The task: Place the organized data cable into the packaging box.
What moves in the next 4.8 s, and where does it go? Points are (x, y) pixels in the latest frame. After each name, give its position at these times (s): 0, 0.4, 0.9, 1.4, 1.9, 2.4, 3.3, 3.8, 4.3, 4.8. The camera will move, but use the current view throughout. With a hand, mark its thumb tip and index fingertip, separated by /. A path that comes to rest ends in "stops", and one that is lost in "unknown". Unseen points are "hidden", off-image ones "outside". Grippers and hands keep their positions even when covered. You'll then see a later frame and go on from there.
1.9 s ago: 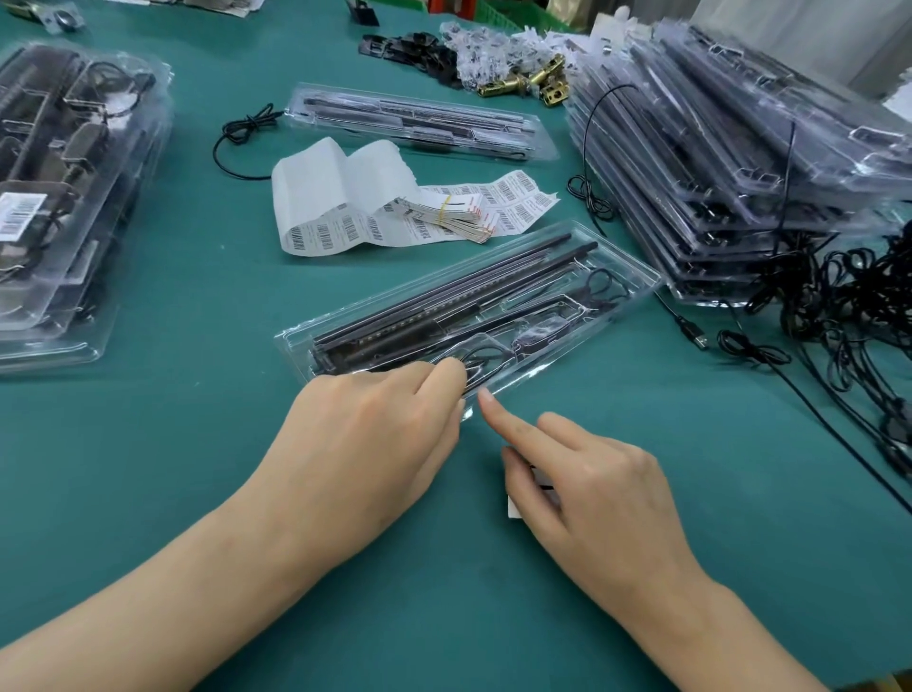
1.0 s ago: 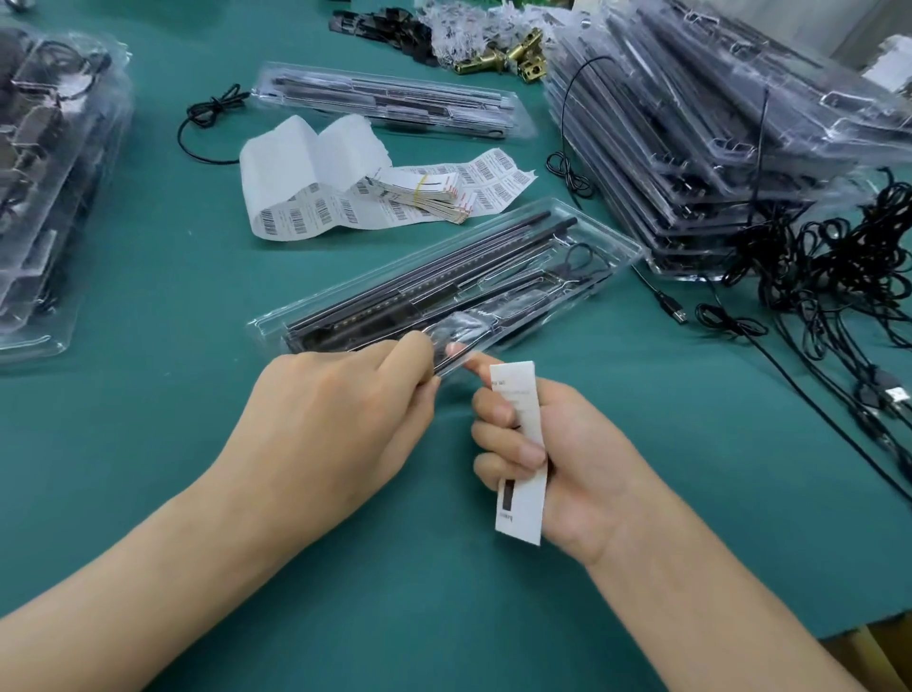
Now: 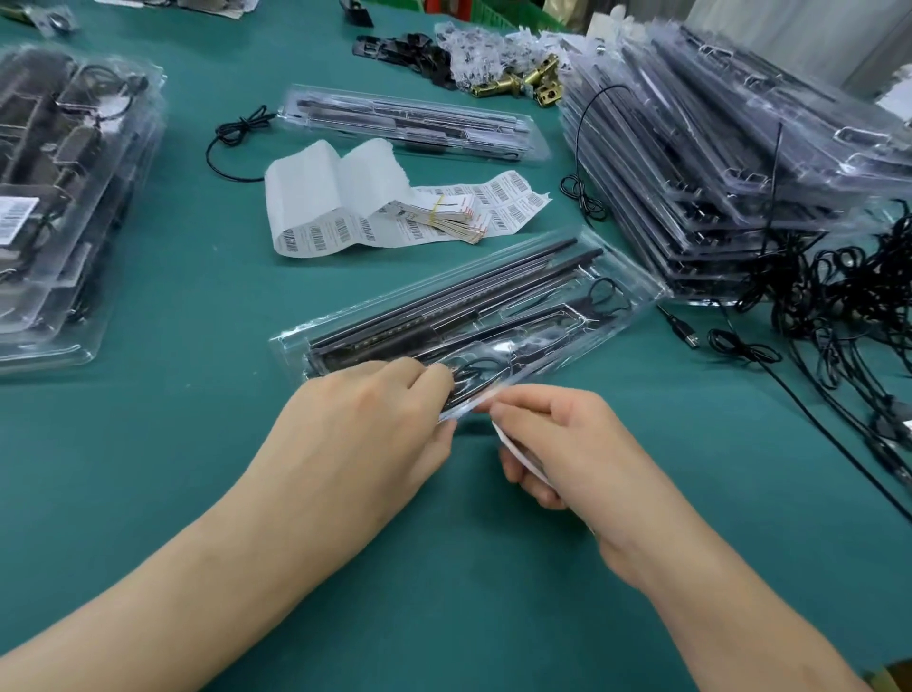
clear blister pack with black lamp and cable: (470, 322) (502, 363) (510, 360) (509, 363) (515, 365) (517, 368) (511, 368) (507, 365) (503, 372) (507, 383)
folded white instruction leaflet: (524, 459) (500, 521) (517, 527) (548, 484) (553, 484) (554, 487) (574, 482) (564, 485) (599, 513) (449, 539)
left hand: (445, 408)/(422, 409) (364, 462)/(387, 404) (298, 490)/(315, 442) (274, 473)/(310, 420) (305, 447)/(367, 403) (199, 478)/(297, 437) (411, 479)/(360, 417) (451, 441)/(447, 385) (430, 438)/(426, 405) (413, 424)/(400, 422)
right hand: (495, 406)/(467, 407) (460, 455)/(455, 412) (495, 454)/(482, 445) (522, 412)/(528, 380) (516, 420)/(519, 383) (515, 421)/(519, 383) (531, 415)/(523, 391) (516, 434)/(519, 397) (572, 466)/(571, 485) (447, 462)/(451, 508)

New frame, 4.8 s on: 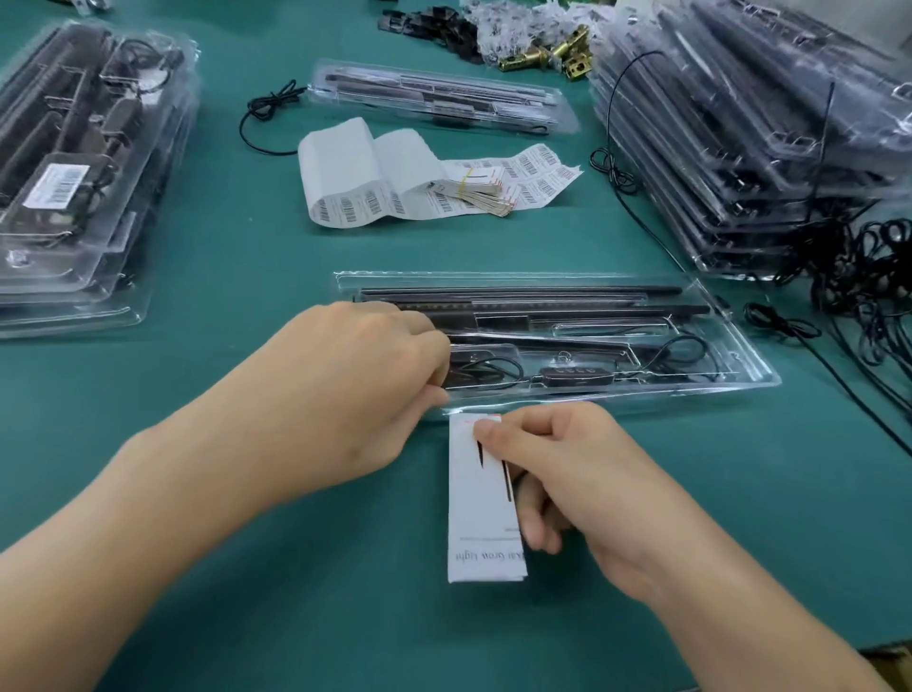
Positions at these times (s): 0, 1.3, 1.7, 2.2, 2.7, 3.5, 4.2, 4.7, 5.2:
clear blister pack with black lamp and cable: (544, 344) (532, 341) (523, 328) (503, 315) (505, 311) (503, 308) stops
folded white instruction leaflet: (484, 497) (484, 456) (480, 430) (487, 422) (496, 376) (486, 373) (486, 370) (479, 372) (464, 368)
left hand: (452, 382)/(437, 382) (459, 367)/(436, 371) (471, 377)/(441, 382) (466, 374)/(448, 390) (470, 372)/(449, 390) (437, 416)/(454, 379) (440, 410)/(415, 410) (430, 407)/(409, 407) (442, 413)/(422, 384)
right hand: (481, 423)/(486, 467) (492, 418)/(487, 442) (507, 384)/(491, 408) (504, 425)/(495, 416) (490, 394)/(489, 414) (491, 381)/(482, 395) (448, 408)/(435, 434) (455, 406)/(447, 435) (456, 402)/(456, 427)

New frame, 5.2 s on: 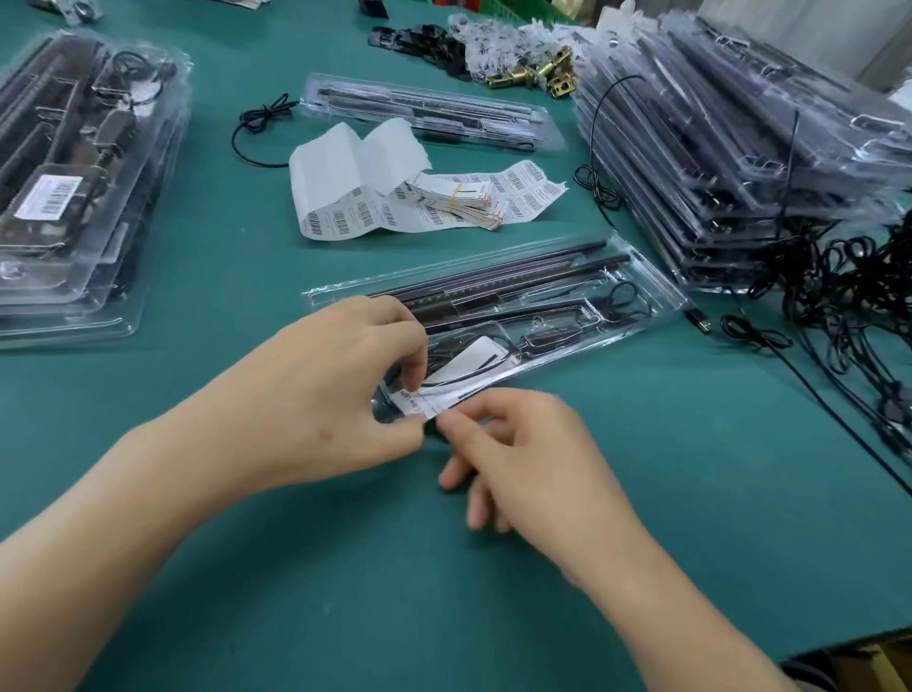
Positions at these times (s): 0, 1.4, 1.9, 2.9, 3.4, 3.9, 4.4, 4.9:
clear blister pack with black lamp and cable: (493, 317) (523, 315) (529, 314) (536, 317) (536, 316) (504, 282) (491, 337) (477, 337)
folded white instruction leaflet: (456, 378) (458, 362) (462, 361) (439, 361) (438, 361) (404, 278) (369, 277) (358, 272)
left hand: (436, 422)/(417, 394) (446, 380)/(441, 359) (436, 381)/(454, 356) (372, 372)/(363, 383) (377, 369)/(365, 382) (334, 296)/(319, 271) (265, 281)/(259, 275) (369, 297)/(367, 272)
right hand: (448, 411)/(449, 436) (500, 355)/(505, 357) (501, 356)/(506, 357) (502, 357)/(508, 361) (490, 382)/(483, 376) (571, 285)/(559, 252) (505, 293)/(503, 262) (490, 297)/(486, 261)

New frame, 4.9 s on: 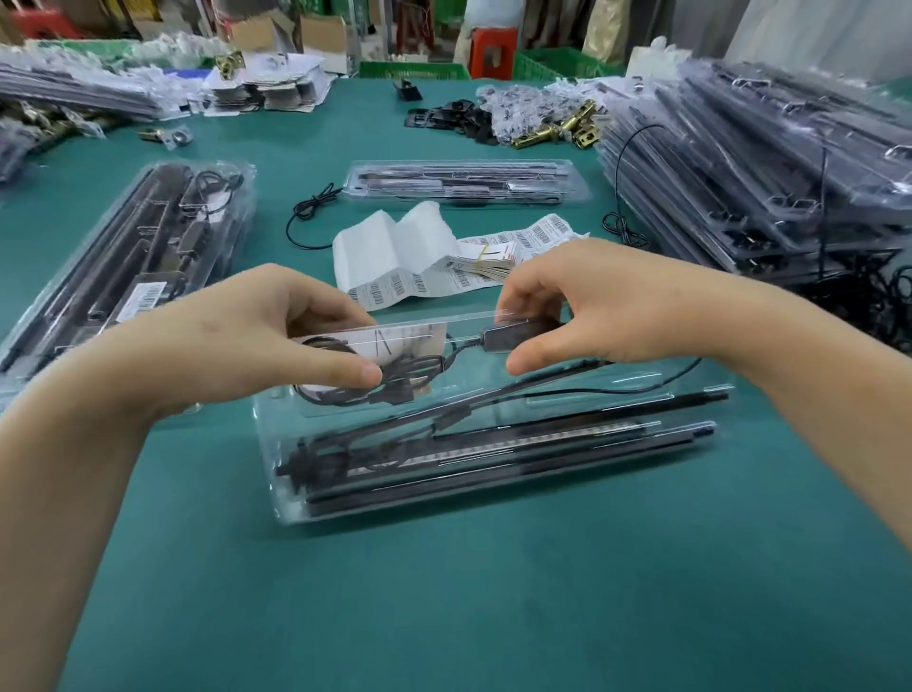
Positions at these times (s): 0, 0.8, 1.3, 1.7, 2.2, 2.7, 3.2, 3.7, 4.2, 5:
clear blister pack with black lamp and cable: (492, 407) (481, 406) (473, 405) (470, 458) (458, 467) (454, 467) (442, 449) (447, 451) (446, 452) (453, 456)
folded white instruction leaflet: (378, 352) (362, 370) (344, 371) (351, 411) (336, 416) (338, 417) (311, 412) (283, 406) (290, 409) hidden
left hand: (384, 379)/(388, 350) (444, 328)/(428, 331) (446, 339)/(428, 356) (425, 377)/(413, 402) (477, 388)/(457, 383) (466, 389)/(450, 391) (451, 382)/(449, 368) (462, 392)/(454, 368) (460, 399)/(445, 375) (417, 327)/(410, 307)
right hand: (503, 367)/(500, 330) (503, 331)/(497, 331) (505, 333)/(512, 331) (470, 366)/(473, 372) (469, 388)/(460, 365) (469, 389)/(463, 365) (459, 378)/(457, 367) (451, 383)/(452, 365) (448, 394)/(449, 367) (484, 285)/(480, 282)

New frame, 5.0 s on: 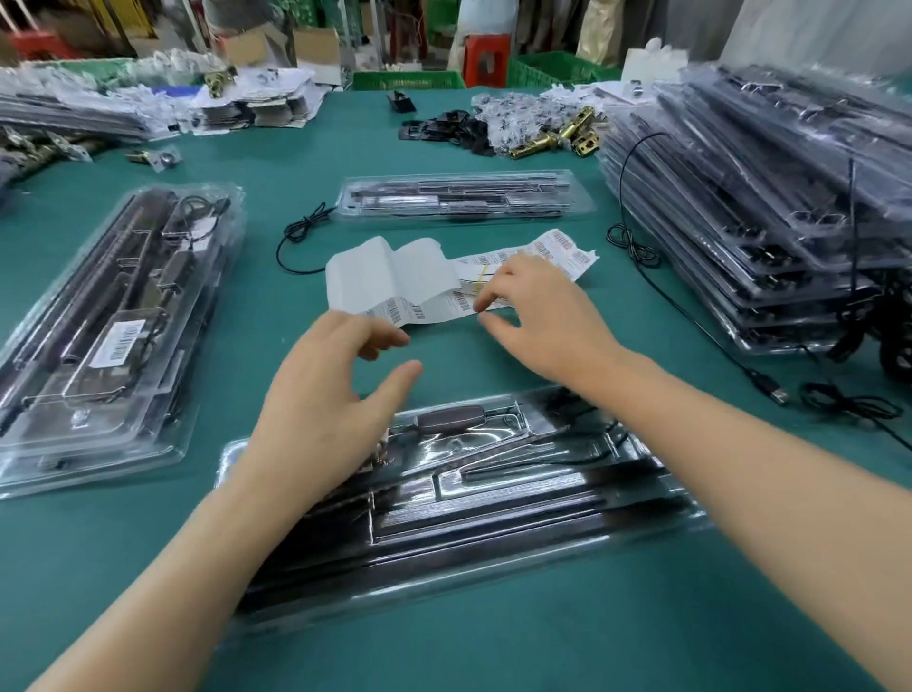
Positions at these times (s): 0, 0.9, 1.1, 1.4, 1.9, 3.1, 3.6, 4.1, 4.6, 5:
long white sheet of barcode labels: (442, 280) (363, 274) (345, 259) (337, 262) (339, 270) (344, 267) (348, 267) (354, 264) (351, 262) (339, 263)
left hand: (414, 364)/(405, 341) (289, 284)/(302, 281) (280, 279)/(304, 287) (298, 281)/(310, 295) (310, 286)/(319, 300) (312, 290)/(312, 302) (330, 301)/(322, 318) (317, 298)/(325, 312) (328, 298)/(327, 322) (335, 298)/(315, 342)
right hand: (485, 309)/(480, 305) (343, 289)/(349, 281) (292, 303)/(309, 294) (295, 296)/(318, 296) (320, 300)/(328, 308) (336, 299)/(336, 302) (331, 298)/(340, 304) (326, 293)/(341, 293) (344, 290)/(343, 305) (345, 303)/(335, 306)

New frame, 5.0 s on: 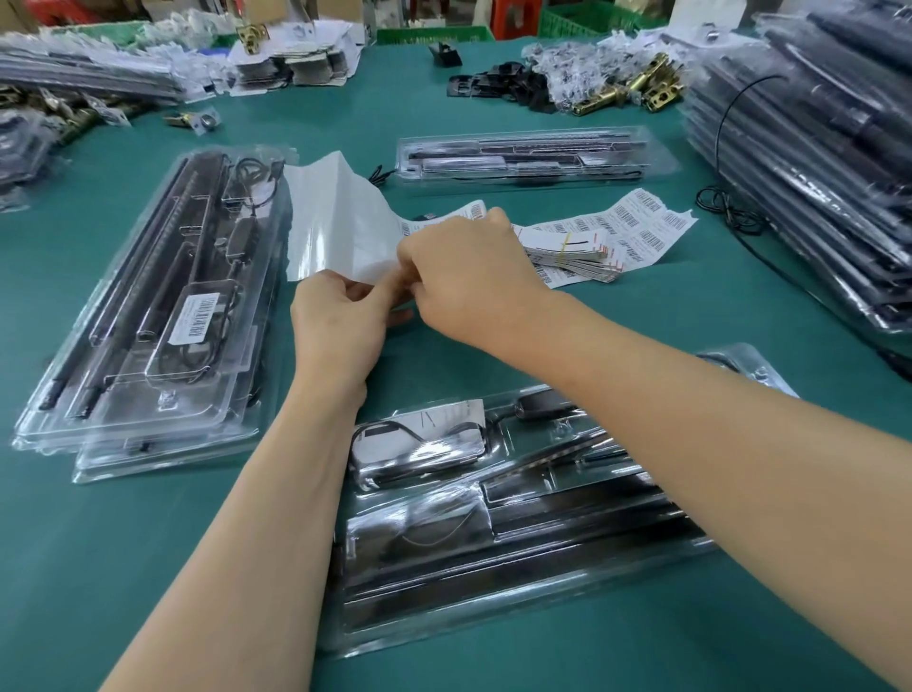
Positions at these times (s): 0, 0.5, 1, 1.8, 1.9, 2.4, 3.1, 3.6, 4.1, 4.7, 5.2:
clear blister pack with black lamp and cable: (557, 487) (557, 487) (557, 487) (557, 487) (557, 487) (557, 487) (557, 487) (557, 487) (557, 487) (564, 491) (588, 519)
folded white instruction leaflet: (419, 434) (419, 434) (419, 434) (419, 434) (419, 434) (419, 434) (419, 434) (419, 434) (419, 434) (458, 423) (444, 435)
long white sheet of barcode labels: (413, 231) (412, 241) (426, 233) (437, 228) (440, 227) (445, 246) (574, 262) stops
small white barcode sticker: hidden hidden (418, 253) (425, 244) (429, 244) (472, 263) (685, 368) (696, 379) (687, 379) (696, 391) (757, 434)
left hand: (419, 270)/(391, 318) (396, 272)/(396, 282) (389, 261)/(388, 271) (400, 274)/(399, 265) (400, 276)/(397, 268) (378, 268)/(374, 259) (494, 189)/(441, 123) (693, 429)/(685, 391) (726, 461)/(687, 384) (513, 614)/(494, 377) (514, 557)/(507, 378)
right hand: (427, 275)/(416, 279) (419, 274)/(420, 281) (420, 278)/(421, 277) (404, 260)/(420, 270) (412, 259)/(422, 268) (468, 244)/(461, 258) (738, 349)/(738, 357) (725, 360)/(718, 370) (730, 442)/(686, 377) (718, 410)/(701, 334) (768, 439)/(780, 395)

